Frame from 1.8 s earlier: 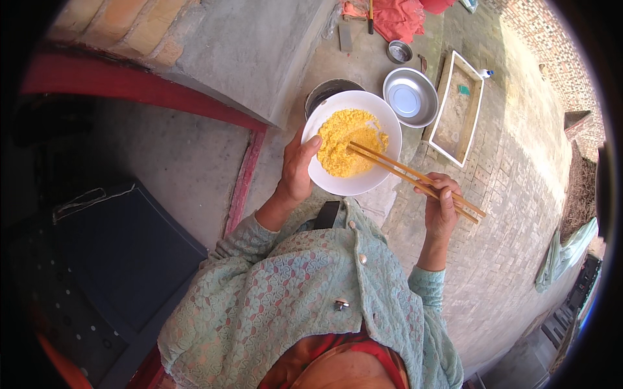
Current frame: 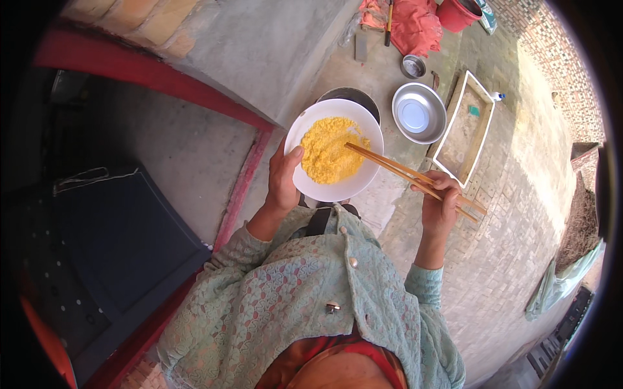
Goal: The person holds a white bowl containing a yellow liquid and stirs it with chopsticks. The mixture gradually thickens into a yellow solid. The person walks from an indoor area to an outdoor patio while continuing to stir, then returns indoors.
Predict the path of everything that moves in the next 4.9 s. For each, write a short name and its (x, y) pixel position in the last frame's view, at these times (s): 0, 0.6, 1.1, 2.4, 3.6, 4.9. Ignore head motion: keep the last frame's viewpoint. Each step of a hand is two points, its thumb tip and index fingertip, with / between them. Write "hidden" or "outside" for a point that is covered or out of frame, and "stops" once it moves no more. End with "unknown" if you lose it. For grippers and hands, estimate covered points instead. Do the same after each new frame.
white bowl of yellow mixture: (334, 151) (337, 151) hidden (335, 150) (335, 150) (320, 142)
pair of wooden chopsticks: (414, 178) (415, 184) (410, 185) (428, 174) (412, 182) (404, 166)
right hand: (461, 194)/(439, 186) (449, 201)/(430, 194) (444, 201)/(424, 193) (478, 198)/(456, 187) (445, 198)/(425, 189) (415, 162)/(406, 163)

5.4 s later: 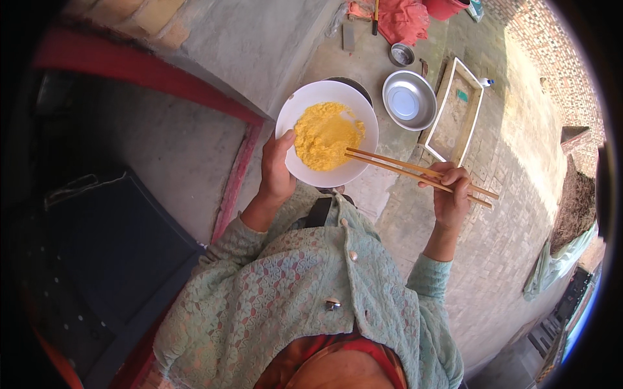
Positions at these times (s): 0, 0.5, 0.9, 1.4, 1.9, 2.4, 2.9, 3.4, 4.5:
pair of wooden chopsticks: (422, 174) (421, 177) (422, 178) (425, 180) (428, 184) (431, 188) (430, 186) (433, 189) (447, 140)
left hand: (287, 133)/(302, 118) (291, 134)/(302, 116) (293, 136)/(306, 118) (293, 137)/(305, 117) (295, 138)/(306, 119) stops
right hand: (470, 182)/(445, 181) (462, 184)/(438, 184) (459, 185)/(437, 185) (468, 189)/(445, 189) (468, 199)/(446, 193) (467, 201)/(447, 195) (464, 197)/(443, 194) (464, 201)/(445, 198) (479, 163)/(465, 158)

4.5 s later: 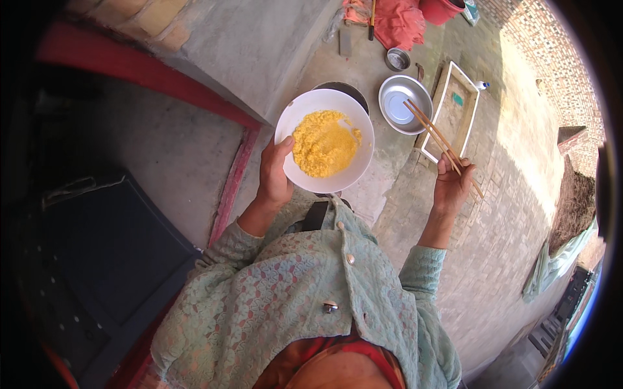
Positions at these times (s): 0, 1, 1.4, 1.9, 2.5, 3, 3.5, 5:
white bowl of yellow mixture: (324, 141) (331, 144) (330, 146) (330, 147) (332, 148) (333, 150) (334, 151) (331, 141)
pair of wooden chopsticks: (443, 146) (392, 177) (425, 177) (394, 194) (387, 186) (405, 182) (426, 178) (413, 156)
left hand: (287, 139)/(299, 123) (293, 141)/(308, 127) (290, 140)/(306, 124) (291, 141)/(306, 125) (293, 142)/(308, 125) (294, 141)/(311, 127) (294, 142)/(313, 130) (290, 130)/(310, 121)
right hand: (474, 168)/(460, 163) (421, 182)/(400, 184) (465, 185)/(439, 185) (427, 212)/(410, 203) (420, 196)/(402, 193) (434, 175)/(413, 182) (450, 173)/(429, 177) (433, 163)/(419, 157)

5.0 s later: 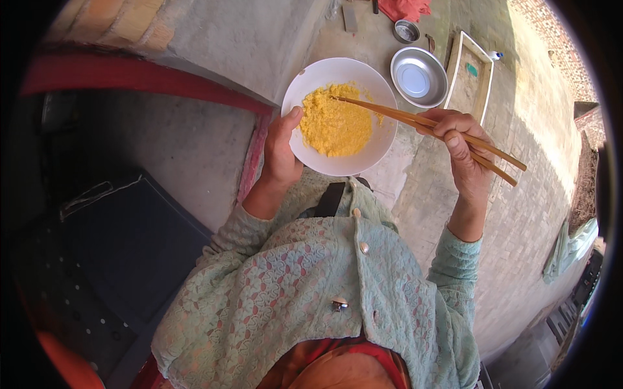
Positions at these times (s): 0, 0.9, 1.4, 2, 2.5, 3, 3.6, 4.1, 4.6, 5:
white bowl of yellow mixture: (340, 117) (339, 114) (343, 116) (346, 117) (345, 117) (347, 118) (346, 119) (348, 122) stops
pair of wooden chopsticks: (430, 127) (434, 141) (435, 152) (436, 152) (432, 151) (434, 159) (433, 163) (434, 170) stops
left hand: (294, 108)/(315, 96) (293, 109)/(313, 93) (296, 110)/(315, 93) (299, 110)/(317, 93) (299, 110)/(318, 93) (300, 113)/(317, 94) (297, 113)/(318, 96) (301, 115)/(320, 97) (304, 116)/(323, 98) unknown
right hand: (454, 134)/(437, 128) (489, 150)/(468, 146) (483, 158)/(462, 158) (483, 158)/(463, 159) (483, 160)/(466, 159) (478, 168)/(465, 166) (466, 177)/(461, 171) (462, 186)/(461, 179) (466, 185)/(462, 178) (471, 183)/(460, 177)

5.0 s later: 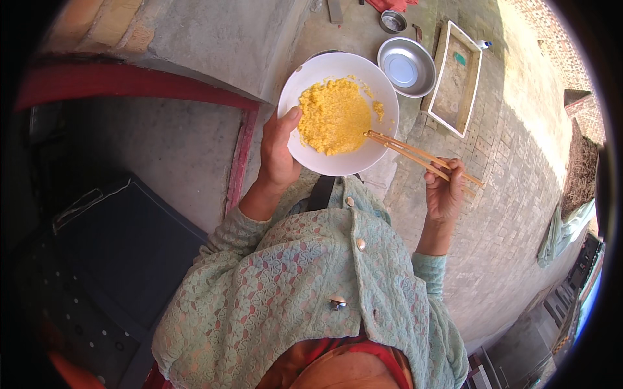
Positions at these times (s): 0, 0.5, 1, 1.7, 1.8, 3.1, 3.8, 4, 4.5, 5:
white bowl of yellow mixture: (340, 115) (341, 116) (349, 125) (351, 123) (349, 124) (342, 117) (339, 113) (341, 115) stops
pair of wooden chopsticks: (423, 159) (415, 159) (413, 168) (442, 158) (445, 159) (428, 159) (416, 153) (425, 157) (452, 155) (453, 154)
right hand: (463, 170)/(451, 165) (447, 167)/(438, 165) (444, 168)/(438, 167) (490, 170)/(470, 167) (491, 170)/(470, 168) (453, 176)/(442, 167) (466, 157)/(448, 157) (476, 164)/(454, 161) (491, 174)/(469, 162) (489, 171)/(469, 160)

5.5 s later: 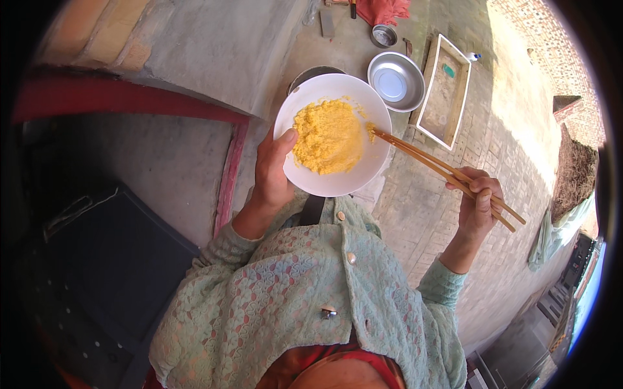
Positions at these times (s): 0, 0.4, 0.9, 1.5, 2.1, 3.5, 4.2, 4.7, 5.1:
pair of wooden chopsticks: (447, 173) (439, 174) (438, 177) (449, 191) (448, 190) (443, 191) (451, 197) (452, 199) (457, 191)
right hand: (488, 194)/(470, 183) (478, 195)/(459, 184) (471, 197)/(453, 183) (474, 210)/(461, 200) (490, 215)/(472, 204) (492, 195)/(477, 197) (491, 209)/(480, 205) (486, 214)/(480, 206) (482, 203)/(473, 197)

